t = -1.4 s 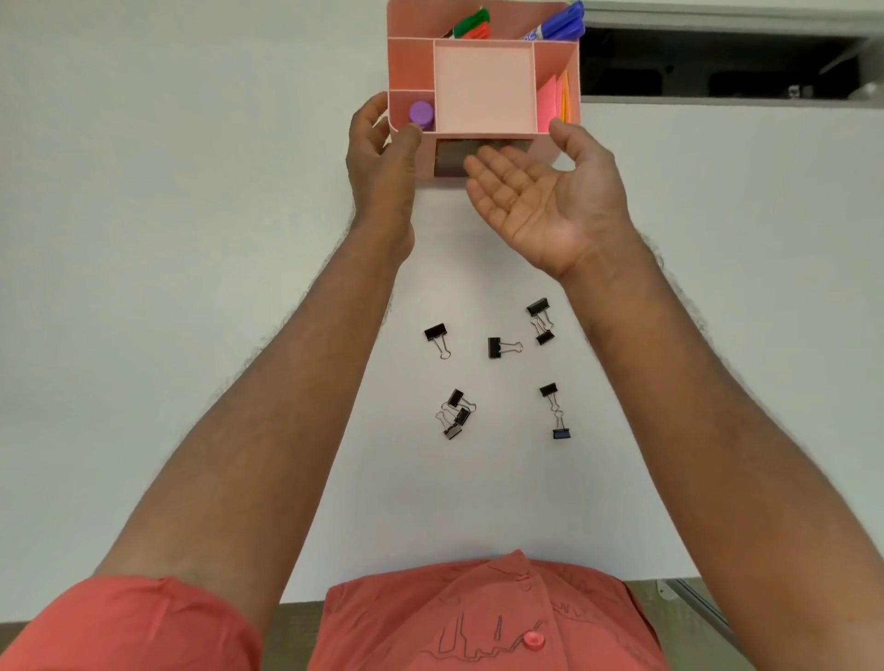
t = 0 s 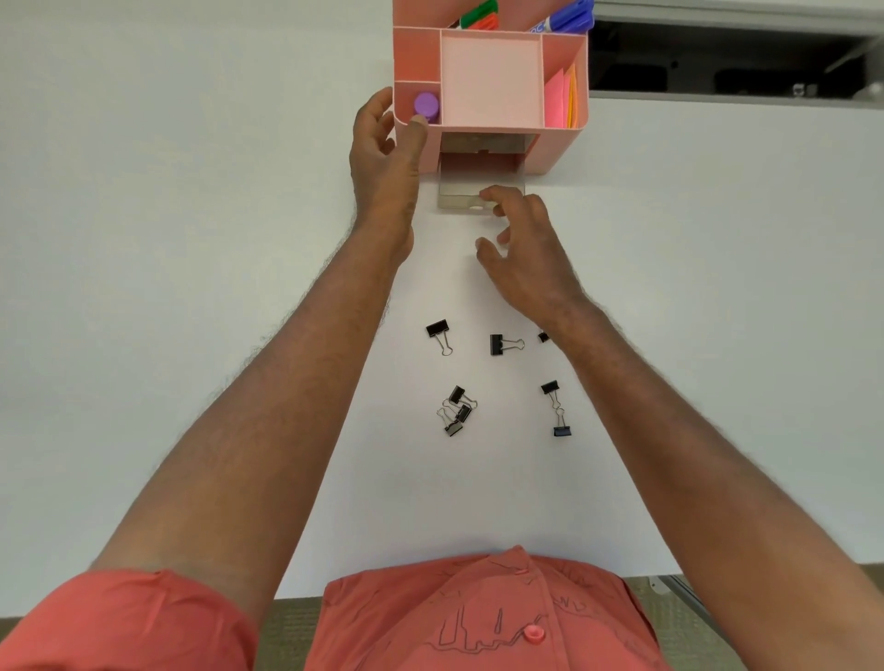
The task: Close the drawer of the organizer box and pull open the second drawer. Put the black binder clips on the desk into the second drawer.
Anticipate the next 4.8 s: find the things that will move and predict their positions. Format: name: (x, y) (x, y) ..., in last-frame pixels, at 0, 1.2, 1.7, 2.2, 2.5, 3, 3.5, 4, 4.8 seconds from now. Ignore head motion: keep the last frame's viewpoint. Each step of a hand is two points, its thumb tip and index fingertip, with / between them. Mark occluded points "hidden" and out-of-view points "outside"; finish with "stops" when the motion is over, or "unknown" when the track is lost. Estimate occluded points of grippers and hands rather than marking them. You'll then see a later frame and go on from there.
bunch of three black binder clips: (519, 340) (538, 356) (510, 360) (509, 354) (526, 288) (491, 185) (501, 187) stops
bunch of four black binder clips: (456, 403) (462, 425) (469, 414) (457, 401) (448, 385) (430, 276) (477, 176) (475, 190) (488, 199)
left hand: (423, 116)/(396, 98) (450, 383)/(471, 371) (453, 436)/(472, 388) (452, 406)/(466, 395) (452, 388)/(458, 367) (428, 283)/(442, 258) (452, 180)/(475, 162) (463, 184)/(486, 167) (463, 190)/(483, 175)
right hand: (486, 241)/(487, 194) (549, 352)/(540, 333) (488, 377)/(494, 332) (514, 362)/(509, 343) (506, 292)/(519, 268) (504, 189)/(477, 183) (546, 202)/(523, 195) (550, 272)/(531, 265) (552, 339)/(539, 318)

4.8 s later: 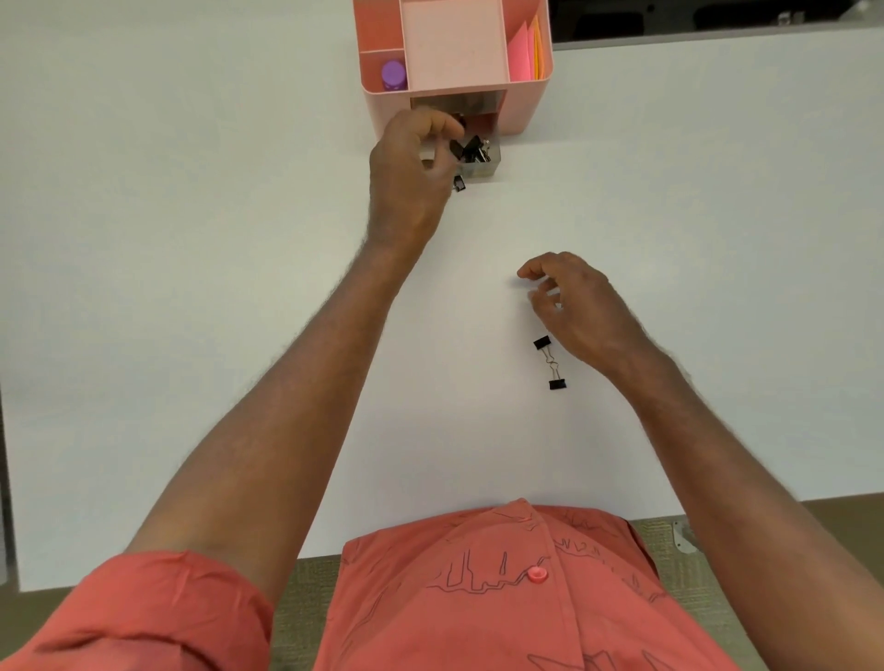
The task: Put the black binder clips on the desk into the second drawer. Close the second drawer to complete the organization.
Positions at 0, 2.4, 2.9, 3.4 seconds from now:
translucent lower organizer drawer: (477, 161) (477, 161) (477, 161) (454, 144)
pair of black binder clips: (550, 364) (469, 147) hidden hidden
left hand: (435, 153)/(452, 137) (427, 145)/(442, 140) (387, 88)/(369, 97) (394, 83)/(370, 78)
right hand: (537, 294)/(523, 274) (490, 126)/(478, 131) (500, 187)/(488, 186) (520, 130)/(470, 157)

